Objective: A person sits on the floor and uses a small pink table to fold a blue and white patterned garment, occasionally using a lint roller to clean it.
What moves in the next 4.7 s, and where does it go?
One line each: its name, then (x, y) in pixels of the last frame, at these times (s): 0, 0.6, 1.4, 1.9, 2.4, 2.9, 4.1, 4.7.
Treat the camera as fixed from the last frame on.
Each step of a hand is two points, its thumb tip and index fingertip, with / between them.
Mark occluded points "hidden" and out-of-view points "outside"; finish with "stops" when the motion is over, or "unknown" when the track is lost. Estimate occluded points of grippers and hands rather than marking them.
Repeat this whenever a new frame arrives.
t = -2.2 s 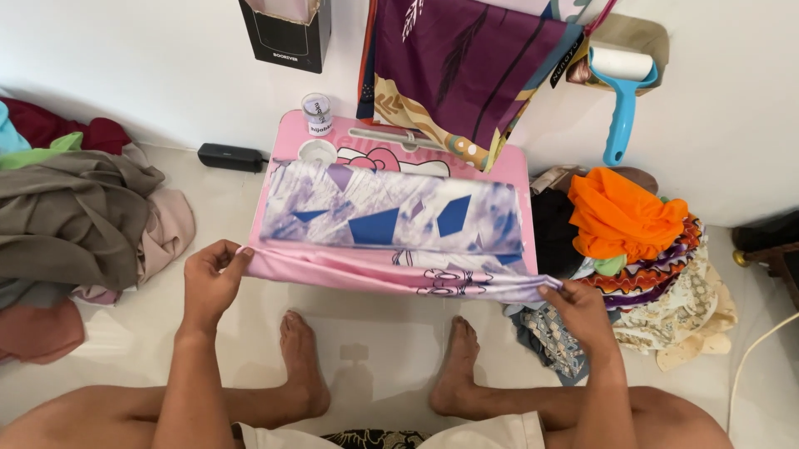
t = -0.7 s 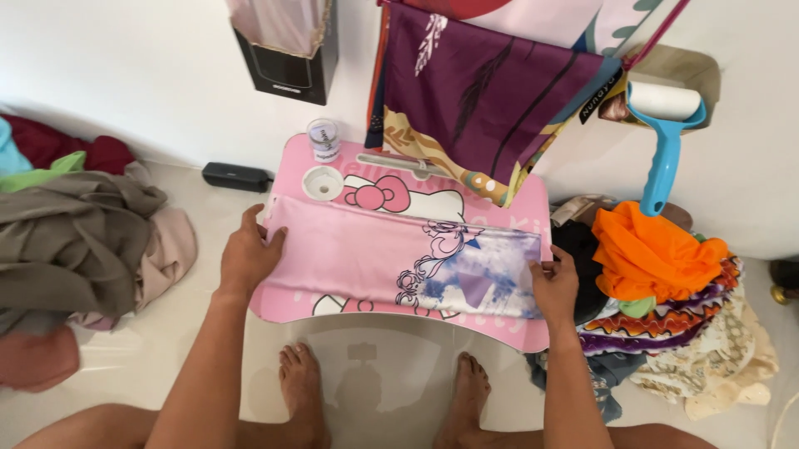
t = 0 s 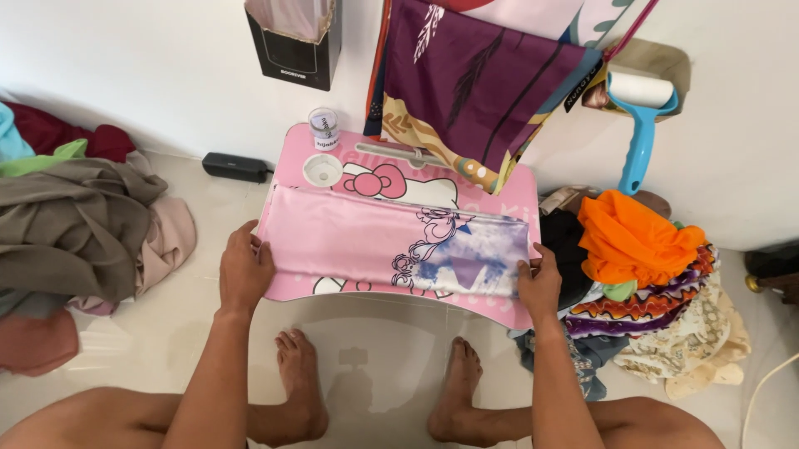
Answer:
left hand: (263, 248)/(255, 225) (272, 206)/(271, 189) (278, 187)/(278, 187) (393, 242)/(395, 237) (396, 243)/(398, 233) (404, 251)/(398, 223) (406, 252)/(399, 221) (395, 253)/(393, 222)
right hand: (521, 265)/(534, 248) (519, 231)/(517, 216) (513, 222)/(514, 219) (438, 248)/(435, 238) (418, 219)/(417, 214) (418, 212)/(419, 202) (522, 250)/(531, 224) (662, 139)/(668, 141)

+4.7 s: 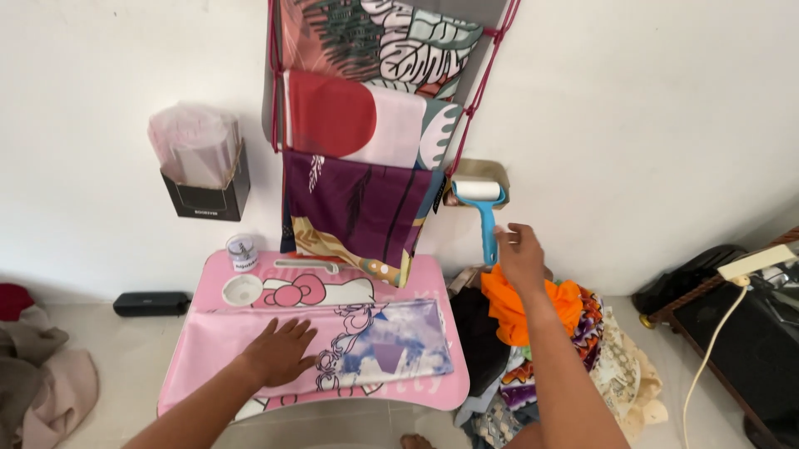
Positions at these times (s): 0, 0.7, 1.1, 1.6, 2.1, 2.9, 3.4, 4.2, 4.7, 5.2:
blue-handled lint roller: (483, 208) (472, 214) (340, 361) (420, 350) (277, 375) (268, 365) (216, 325) (225, 318) (253, 343) (248, 350)
left hand: (319, 358)/(316, 330) (291, 385)/(292, 358) (282, 387)/(281, 360) (267, 374)/(264, 348) (204, 322)/(194, 315) (188, 321)/(190, 318) (165, 326)/(164, 326) (188, 345)/(189, 344) (211, 372)/(219, 371) (221, 372)/(221, 354)
right hand: (498, 226)/(508, 226) (492, 229)/(495, 224) (358, 362)/(358, 355) (434, 349)/(435, 340) (297, 381)/(297, 369) (286, 374)/(286, 358) (218, 340)/(228, 326) (234, 326)/(240, 309) (254, 362)/(263, 345) (263, 350)/(257, 337)

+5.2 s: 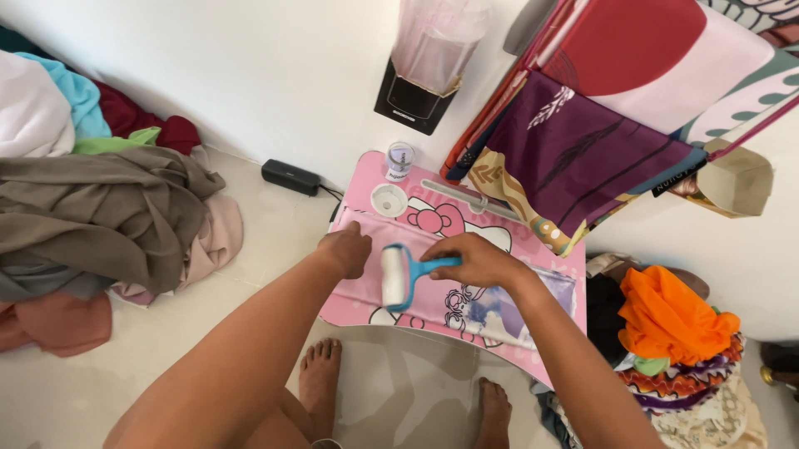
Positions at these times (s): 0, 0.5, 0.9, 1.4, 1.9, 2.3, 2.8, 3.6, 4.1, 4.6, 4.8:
blue-handled lint roller: (412, 271) (467, 238) (485, 295) (475, 255) (501, 325) (510, 260) (528, 306) (544, 283) (561, 287) (593, 300) (571, 308)
left hand: (357, 269)/(357, 251) (357, 284)/(357, 246) (400, 290)/(405, 276) (406, 299)/(407, 281) (417, 299)/(409, 281) (414, 298)/(409, 279) (415, 302)/(424, 281) (413, 303)/(431, 270) stops
right hand: (429, 277)/(421, 261) (483, 232)/(471, 226) (491, 317)/(492, 300) (472, 272)/(475, 259) (506, 346)/(506, 331) (517, 275)/(517, 261) (548, 311)/(539, 299) (559, 285)/(552, 276) (580, 291)/(573, 280) (613, 303)/(606, 294) (593, 312)/(586, 301)

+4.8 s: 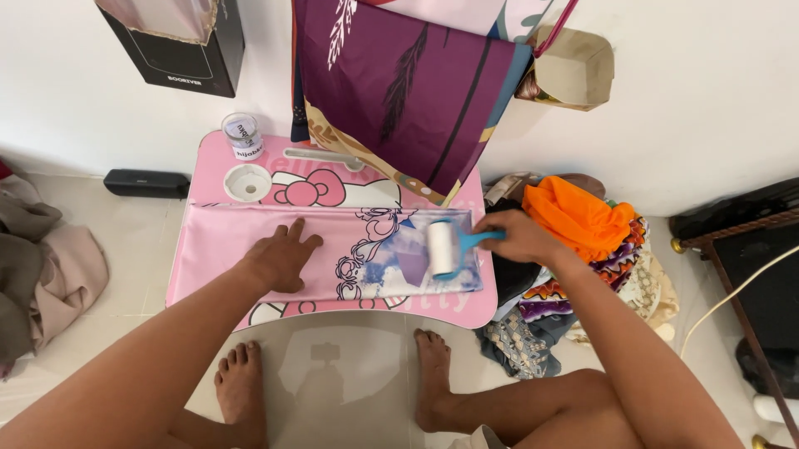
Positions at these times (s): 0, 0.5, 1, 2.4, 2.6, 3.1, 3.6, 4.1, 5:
blue-handled lint roller: (459, 244) (502, 260) (422, 249) (316, 236) (306, 219) (248, 217) (203, 241) (199, 203) (433, 214)
left hand: (299, 286)/(314, 243) (301, 286)/(316, 245) (338, 327)/(354, 291) (252, 293)/(248, 268) (236, 285)/(231, 262) (203, 276)/(199, 257) (187, 277)/(184, 257) (179, 265)/(180, 242) (236, 275)/(233, 229)
right hand: (479, 243)/(473, 233) (524, 263)/(517, 255) (426, 267)/(426, 254) (319, 253)/(322, 243) (310, 236)/(312, 224) (253, 232)/(259, 222) (205, 258)/(216, 246) (217, 218)/(220, 200) (447, 210)/(443, 203)

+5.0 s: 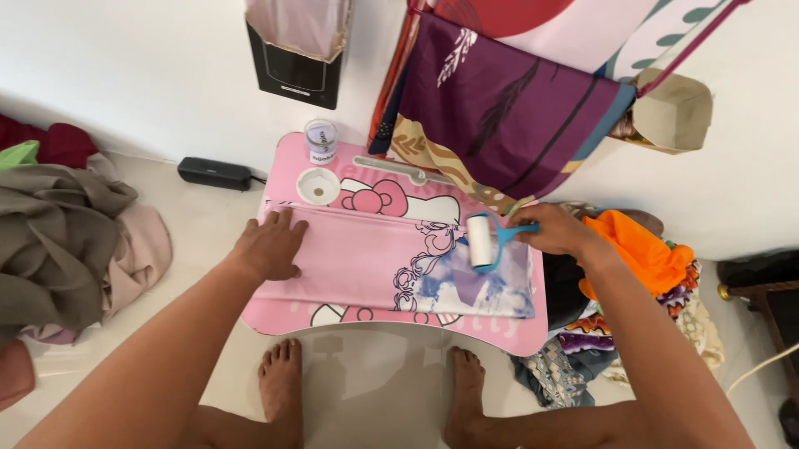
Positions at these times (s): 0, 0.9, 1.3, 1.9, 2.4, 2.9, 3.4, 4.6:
blue-handled lint roller: (497, 237) (525, 286) (470, 283) (285, 261) (482, 279) (445, 255) (424, 238) (727, 137)
left hand: (299, 274)/(300, 228) (299, 270)/(303, 224) (300, 245)/(296, 216) (267, 221)/(271, 205) (282, 277)/(288, 240) (282, 281)/(291, 234) (280, 281)/(291, 228) (294, 250)/(290, 216)
right hand: (513, 235)/(508, 226) (542, 289)/(532, 280) (490, 289)/(482, 274) (302, 266)/(294, 250) (502, 285)/(496, 272) (464, 262)/(457, 246) (444, 240)/(437, 228) (741, 173)/(742, 162)

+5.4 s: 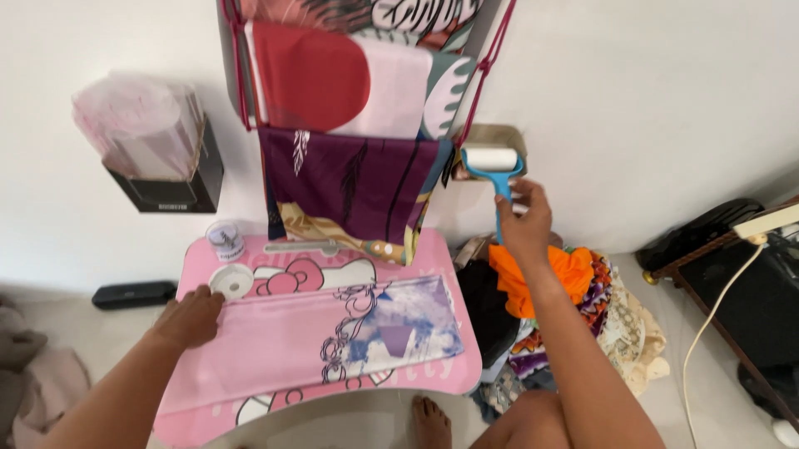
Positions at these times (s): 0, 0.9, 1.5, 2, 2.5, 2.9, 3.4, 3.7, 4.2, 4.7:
pink, blue and white patterned garment: (318, 344) (319, 339) (318, 326) (321, 307) (324, 324) (314, 326) stops
blue-handled lint roller: (498, 177) (499, 182) (499, 182) (499, 182) (499, 182) (499, 182) (499, 182) (494, 177) (523, 153) (328, 356)
left hand: (217, 325)/(219, 302) (202, 320)/(211, 306) (177, 309)/(180, 302) (172, 360)/(178, 358) (183, 390)/(186, 372) (375, 381)/(353, 336) (373, 401)/(355, 354) (368, 403)/(354, 354) (348, 393)/(354, 356) (362, 401)/(358, 365)
right hand: (501, 198)/(514, 184) (425, 293)/(420, 272) (442, 281)/(439, 275) (451, 321)/(452, 321) (461, 360)/(456, 353) (461, 259)/(459, 256) (509, 201)/(542, 176) (487, 202)/(512, 182) (526, 186)/(538, 168) (353, 363)/(330, 351)

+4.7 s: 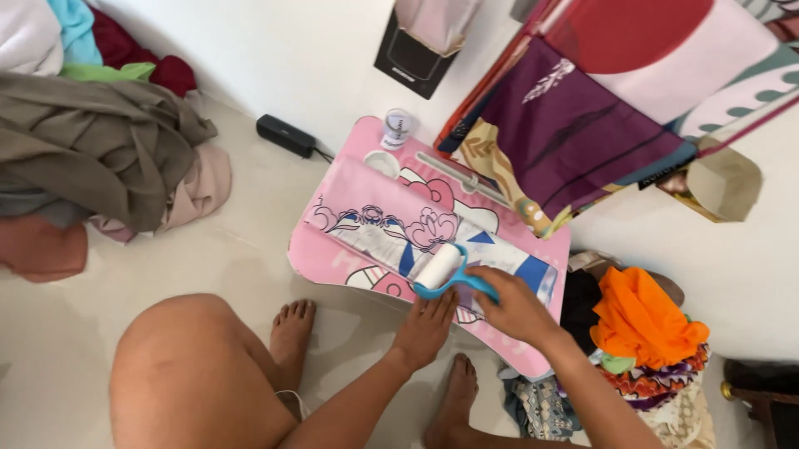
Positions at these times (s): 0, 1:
blue-handled lint roller: (454, 274) (427, 219)
left hand: (440, 327)/(457, 297) (480, 283)/(467, 252)
right hand: (478, 293)/(463, 271) (447, 231)/(436, 212)

